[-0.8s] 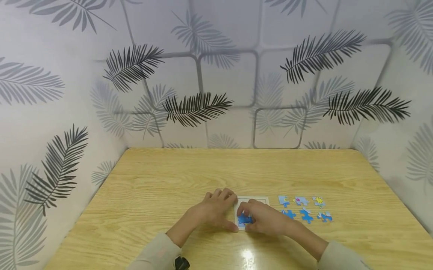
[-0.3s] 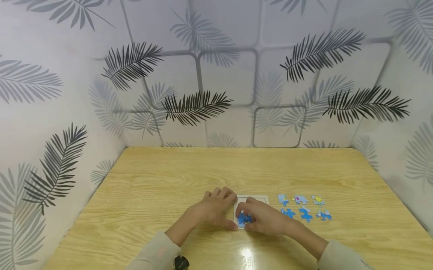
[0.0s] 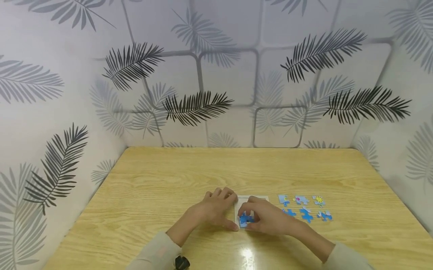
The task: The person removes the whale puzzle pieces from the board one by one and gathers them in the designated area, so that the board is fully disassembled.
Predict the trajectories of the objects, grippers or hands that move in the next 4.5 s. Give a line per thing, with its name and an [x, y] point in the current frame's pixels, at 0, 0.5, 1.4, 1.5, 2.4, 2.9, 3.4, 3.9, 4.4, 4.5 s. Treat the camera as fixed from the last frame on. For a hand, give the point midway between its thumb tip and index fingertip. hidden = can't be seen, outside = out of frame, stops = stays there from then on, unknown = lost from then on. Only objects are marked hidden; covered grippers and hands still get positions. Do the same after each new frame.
blue whale puzzle corner piece: [246, 220] [271, 220] [292, 231] stops
dark blue whale puzzle edge piece: hidden [255, 221] [255, 221] [255, 221] [255, 221] [254, 220] [255, 219] [255, 219] [268, 216] [273, 216]
right hand: [242, 215] [269, 215] [288, 225] [288, 225] [258, 213] [249, 216] [249, 216] [250, 214] [265, 210] [269, 211]

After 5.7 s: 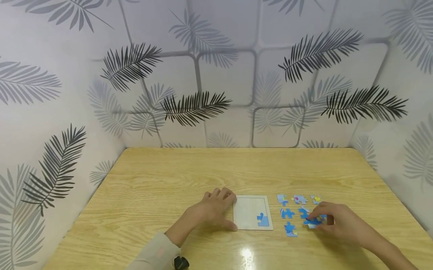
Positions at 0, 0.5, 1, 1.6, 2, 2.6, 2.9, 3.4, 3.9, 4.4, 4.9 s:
dark blue whale puzzle edge piece: [312, 223] [312, 229] [311, 232] stops
light blue puzzle corner piece: [263, 221] [263, 221] [263, 221] [263, 221] [263, 221] [263, 219] [263, 219] [288, 216] [318, 226] [331, 231] [333, 232]
right hand: [305, 217] [305, 222] [305, 224] [275, 211] [260, 216] [259, 216] [259, 215] [281, 212] [311, 219] [323, 223] [325, 226]

